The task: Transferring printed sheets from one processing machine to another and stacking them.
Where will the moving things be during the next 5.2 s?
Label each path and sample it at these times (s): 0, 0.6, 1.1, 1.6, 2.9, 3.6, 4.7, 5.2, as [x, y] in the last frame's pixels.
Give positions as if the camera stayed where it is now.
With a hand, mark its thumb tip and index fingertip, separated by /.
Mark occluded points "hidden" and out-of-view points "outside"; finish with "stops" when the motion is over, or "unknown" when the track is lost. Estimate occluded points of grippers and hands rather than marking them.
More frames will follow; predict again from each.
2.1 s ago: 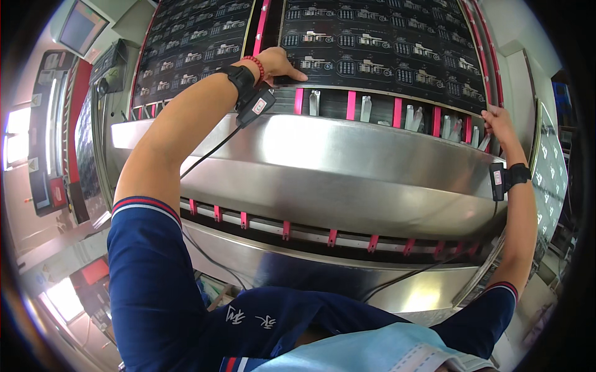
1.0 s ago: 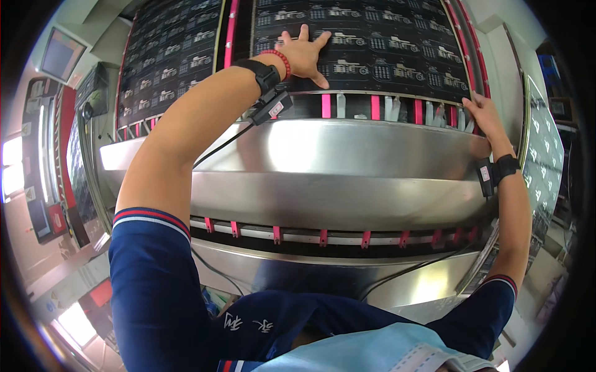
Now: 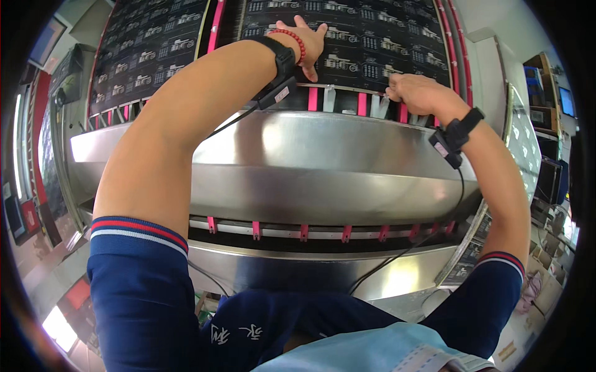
black printed circuit panel: [354, 45] [352, 48] [352, 43] [350, 49] outside stops
left hand: [311, 78]/[324, 24] [307, 78]/[321, 24] [308, 79]/[322, 24] [306, 79]/[322, 24] [140, 294]/[137, 281] [149, 296]/[147, 291] [93, 213]/[93, 206] [100, 219]/[95, 209]
right hand: [398, 94]/[394, 94] [436, 107]/[427, 106] [466, 111]/[450, 99] [461, 127]/[450, 120] [347, 260]/[345, 229] [152, 265]/[131, 253] [130, 244]/[111, 225] [116, 227]/[103, 208]

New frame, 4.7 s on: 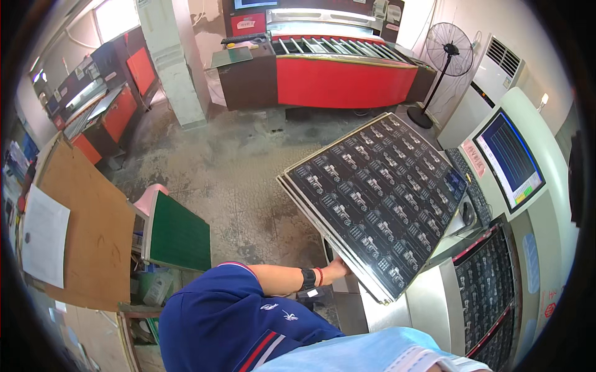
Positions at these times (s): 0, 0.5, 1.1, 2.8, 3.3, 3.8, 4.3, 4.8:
green circuit panel: [232, 57] [232, 57] [232, 57] [232, 57] [232, 57] [232, 57] [225, 55] [221, 53]
left hand: [356, 264]/[359, 259] [346, 272]/[354, 259] [328, 280]/[337, 270] [186, 170]/[186, 172] [181, 189]/[179, 190] [163, 164]/[164, 167] [157, 175]/[158, 178] [159, 165]/[160, 167]
right hand: [372, 358]/[404, 348] [378, 333]/[403, 322] [344, 267]/[356, 252] [284, 220]/[281, 224] [281, 157]/[282, 160] [227, 104]/[229, 107] [224, 66]/[223, 69] [227, 64]/[225, 70]

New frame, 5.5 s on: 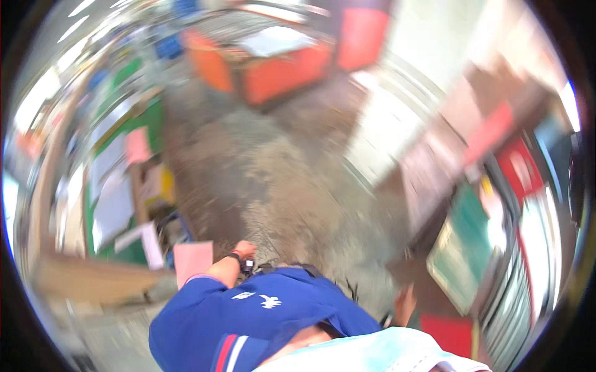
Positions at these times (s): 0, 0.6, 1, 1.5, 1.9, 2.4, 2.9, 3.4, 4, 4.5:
left hand: [257, 248]/[259, 250] [241, 291]/[239, 291] [247, 291]/[244, 289] [248, 272]/[248, 273] [251, 264]/[252, 265] [255, 262]/[254, 264] [258, 261]/[258, 264] [258, 261]/[258, 266] [257, 265]/[256, 268] [256, 266]/[256, 269]
right hand: [414, 286]/[405, 296] [373, 274]/[371, 278] [366, 262]/[365, 265] [372, 292]/[371, 296] [373, 291]/[373, 296] [373, 296]/[376, 302] [371, 298]/[374, 303] [369, 296]/[370, 300] [368, 294]/[372, 300] [368, 290]/[369, 296]

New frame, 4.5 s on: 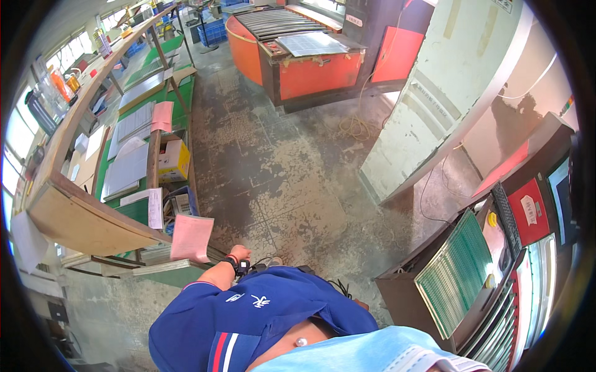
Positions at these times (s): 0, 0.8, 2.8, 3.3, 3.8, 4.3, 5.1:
left hand: [251, 251]/[250, 254] [248, 256]/[246, 253] [222, 228]/[220, 228] [215, 168]/[214, 170] [194, 137]/[194, 138] [152, 21]/[154, 20] [175, 1]/[178, 4]
right hand: [354, 300]/[353, 306] [350, 303]/[349, 305] [330, 229]/[332, 229] [312, 150]/[316, 151] [264, 100]/[265, 103] [247, 77]/[248, 81] [220, 25]/[221, 27]

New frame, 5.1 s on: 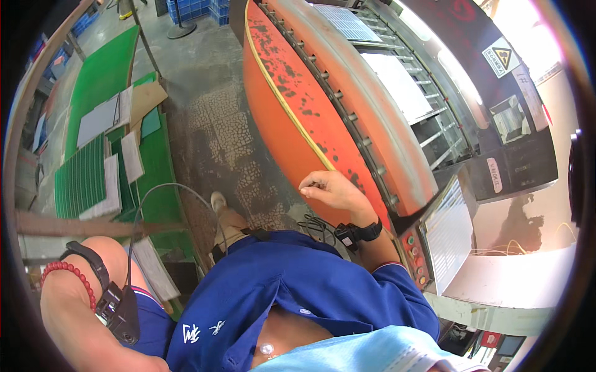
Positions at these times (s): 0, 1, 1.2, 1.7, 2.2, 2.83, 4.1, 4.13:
white slotted circuit panel: [346, 23] [346, 23] [346, 23] [346, 23] [348, 28] [323, 13] [305, 39] [305, 40]
right hand: [306, 188]/[304, 186] [331, 24]/[324, 23] [336, 19]/[330, 17] [356, 29]/[348, 30] [360, 49]/[356, 50] [349, 43]/[346, 40] [328, 81]/[323, 84] [327, 80]/[323, 83]

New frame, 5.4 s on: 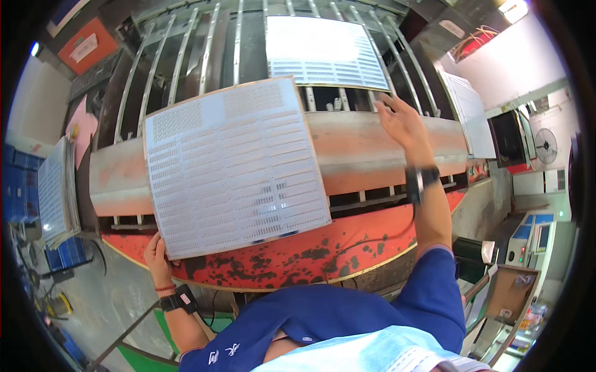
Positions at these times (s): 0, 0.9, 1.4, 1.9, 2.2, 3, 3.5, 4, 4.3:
white slotted circuit panel: [233, 167] [231, 164] [167, 210] [162, 230] hidden hidden hidden hidden hidden
white slotted circuit panel: [323, 52] [346, 24] [231, 188] [229, 190] [230, 182] [298, 181] [485, 141] [479, 126] [478, 125]
left hand: [161, 239]/[164, 230] [161, 236]/[165, 228] [165, 234]/[169, 226] [164, 219]/[170, 211] [160, 217]/[161, 208] [193, 259]/[184, 237] [315, 261]/[313, 252] [319, 281]/[314, 276] [322, 271]/[318, 265]
right hand: [393, 101]/[383, 98] [386, 56]/[386, 57] [312, 217]/[306, 215] [334, 184]/[336, 183] [317, 197]/[322, 194] [360, 254]/[359, 240] [482, 181]/[480, 175] [473, 149]/[472, 147] [473, 150]/[473, 147]

